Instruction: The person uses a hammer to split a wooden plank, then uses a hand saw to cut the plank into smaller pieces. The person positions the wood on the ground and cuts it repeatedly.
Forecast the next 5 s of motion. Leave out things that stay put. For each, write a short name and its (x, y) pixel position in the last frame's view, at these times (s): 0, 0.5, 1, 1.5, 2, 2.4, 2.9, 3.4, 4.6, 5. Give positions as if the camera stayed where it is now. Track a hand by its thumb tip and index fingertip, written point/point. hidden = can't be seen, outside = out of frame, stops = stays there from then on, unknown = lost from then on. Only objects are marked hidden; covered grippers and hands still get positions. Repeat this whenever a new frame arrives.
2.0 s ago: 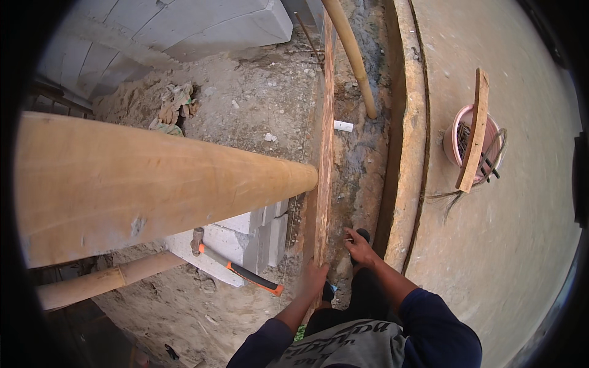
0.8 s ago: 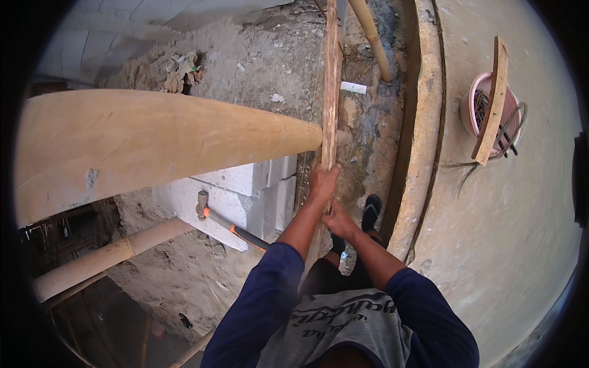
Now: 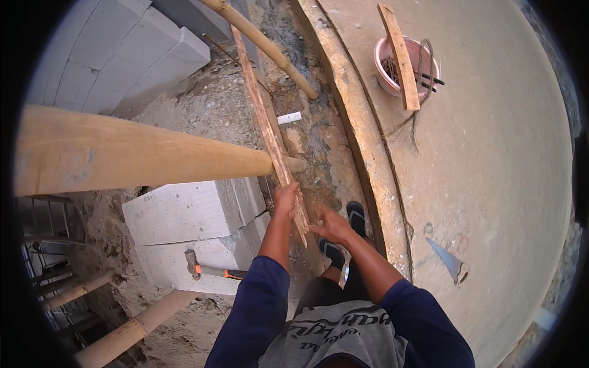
long wooden plank: (265, 124) (253, 87) (263, 112) (271, 125) (277, 132) (276, 128) (279, 131) (276, 134) (292, 158) (293, 165)
hammer with orange and black handle: (221, 272) (221, 272) (218, 273) (270, 277) (363, 200) (356, 202) (358, 204) (348, 198) (307, 168) (318, 182)
left hand: (296, 183)/(296, 184) (310, 171)/(306, 174) (309, 177)/(305, 176) (304, 182)/(302, 183) (305, 180)/(302, 180) (306, 181)/(303, 180) (327, 213)/(325, 212) (331, 228)/(327, 226) (349, 256)/(342, 256) (355, 267)/(347, 266)
right hand: (305, 230)/(316, 204) (259, 253)/(248, 238) (253, 279)/(247, 265) (315, 281)/(307, 269) (367, 227)/(373, 223) (362, 225)/(367, 222) (362, 226)/(364, 224) (356, 220)/(357, 218) (307, 186)/(308, 184) (312, 201)/(314, 199)

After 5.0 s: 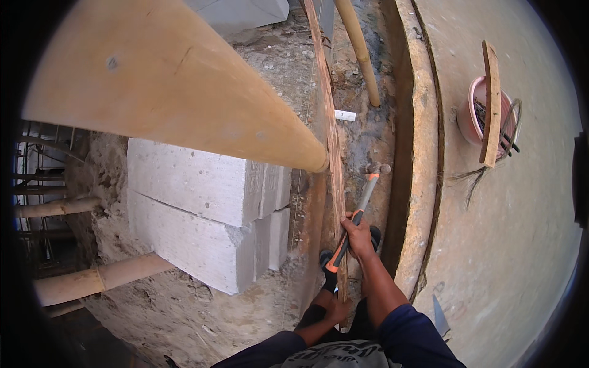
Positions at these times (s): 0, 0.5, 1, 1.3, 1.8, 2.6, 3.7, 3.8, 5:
long wooden plank: (335, 170) (344, 159) (334, 146) (335, 165) (335, 167) (334, 176) (322, 237) (325, 238) (299, 301)
hammer with orange and black handle: (363, 204) (366, 163) (350, 137) (353, 174) (354, 172) (382, 201) (404, 323) stops
left hand: (352, 300)/(344, 296) (348, 274)/(344, 271) (343, 260)/(339, 258) (345, 288)/(339, 285) (350, 291)/(346, 291) (349, 283)/(342, 283) (277, 343)/(270, 339) (267, 349)/(261, 345) (213, 336)/(212, 331)
right hand: (343, 219)/(345, 218) (347, 177)/(348, 176) (338, 153)/(338, 155) (340, 194)/(341, 193) (342, 194)/(343, 192) (375, 218)/(379, 219) (412, 216)/(407, 191) (413, 204)/(404, 177) (373, 264)/(374, 254)

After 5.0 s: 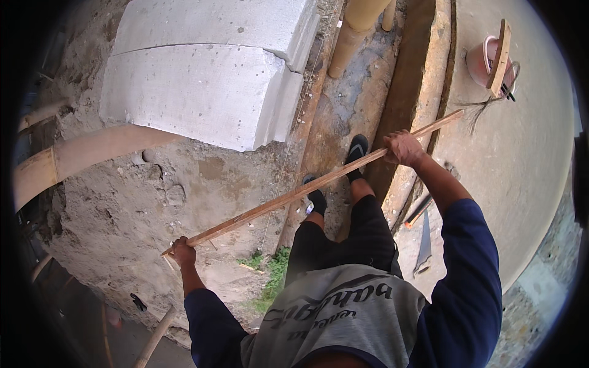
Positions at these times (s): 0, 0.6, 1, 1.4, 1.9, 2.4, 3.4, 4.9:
long wooden plank: (299, 192) (273, 198) (271, 190) (267, 195) (256, 197) (334, 174) (415, 224) (460, 210)
short thin wooden strip: hidden hidden hidden hidden hidden (366, 134) (366, 134) (261, 233)
left hand: (187, 247)/(187, 241) (206, 256)/(203, 252) (219, 233)/(218, 231) (224, 234)/(222, 232) (222, 235)/(213, 227) (280, 272)/(269, 267) (330, 215)/(330, 199) (232, 261)/(228, 253)
right hand: (386, 156)/(387, 146) (354, 172)/(355, 157) (422, 121)/(432, 94) unknown

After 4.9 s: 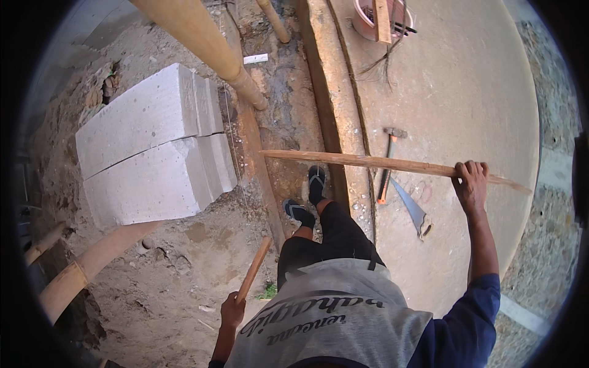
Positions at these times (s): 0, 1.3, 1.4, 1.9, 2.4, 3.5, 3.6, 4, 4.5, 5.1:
long wooden plank: (400, 165) (253, 108) (252, 99) (239, 61) (247, 60) (241, 53) (239, 52) (240, 49) (237, 47) (236, 52)
short thin wooden strip: (253, 270) (232, 276) stops
left hand: (243, 302)/(238, 297) (275, 229)/(270, 226) (286, 201)/(283, 202) (266, 108)/(267, 113) (267, 110)/(261, 118) (267, 106)/(262, 110) (267, 107)/(263, 111) (267, 108)/(264, 110) (269, 113)/(268, 115) (275, 126)/(272, 129)
right hand: (456, 176)/(459, 170) (245, 36)/(236, 22) (246, 40)/(251, 29) (235, 48)/(238, 44) (243, 52)/(246, 43) (240, 49)/(243, 40) (238, 49)/(241, 40) (239, 48)/(242, 39) (237, 50)/(241, 39) (242, 60)/(241, 49)

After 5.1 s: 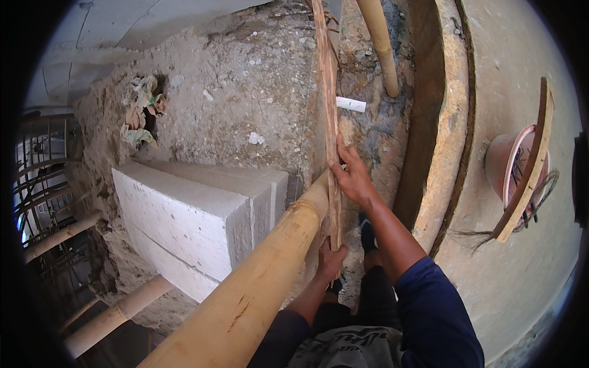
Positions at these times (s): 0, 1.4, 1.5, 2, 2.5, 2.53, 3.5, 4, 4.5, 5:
long wooden plank: (331, 129) (353, 241) (357, 241) (351, 222) (364, 262) (364, 261) (355, 329) (318, 290) (318, 270) (338, 268)
small wood chip: hidden hidden hidden (399, 171) (383, 180) stops
left hand: (344, 246)/(339, 242) (284, 348)/(279, 342) (290, 349)/(285, 343) (304, 340)/(297, 335) (285, 351)/(280, 346) (285, 351)/(280, 345) (262, 347)/(259, 341) (215, 310)/(215, 306) (195, 286)/(194, 279) (226, 296)/(240, 271)
right hand: (335, 164)/(340, 138) (418, 124)/(420, 113) (420, 124)/(424, 114) (408, 161)/(422, 115) (424, 168)/(432, 136) (428, 170)/(435, 138) (462, 295)/(503, 261) (411, 337)/(427, 334) (421, 336)/(429, 336) (419, 338)/(422, 338)

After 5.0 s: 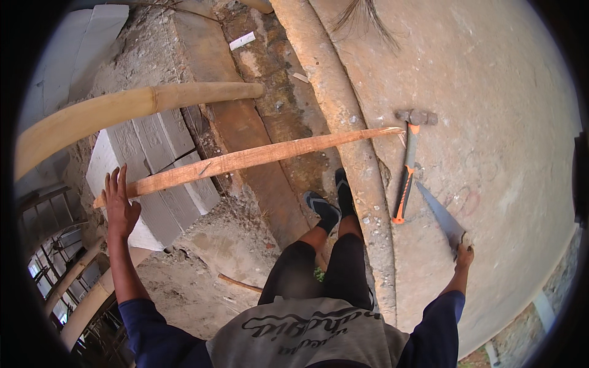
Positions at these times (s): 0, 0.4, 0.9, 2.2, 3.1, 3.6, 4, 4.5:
long wooden plank: (248, 157) (235, 156) (243, 148) (226, 153) (228, 157) stops
hand saw: (446, 221) (459, 236) (437, 210) (437, 247) (342, 195) (341, 206) (335, 154) (335, 173)
left hand: (129, 204)/(124, 165) (296, 156)/(298, 135) (302, 144)/(294, 132) (299, 142)/(299, 135) (295, 142)/(294, 139) (290, 148)/(290, 146) (297, 143)/(297, 141) (295, 151)/(296, 149)
right hand: (461, 244)/(466, 243) (457, 263)/(455, 270) (425, 249)/(424, 254) (428, 313)/(424, 311) (352, 253)/(364, 232) (346, 262)/(361, 239) (348, 211)/(361, 193) (348, 234)/(359, 215)

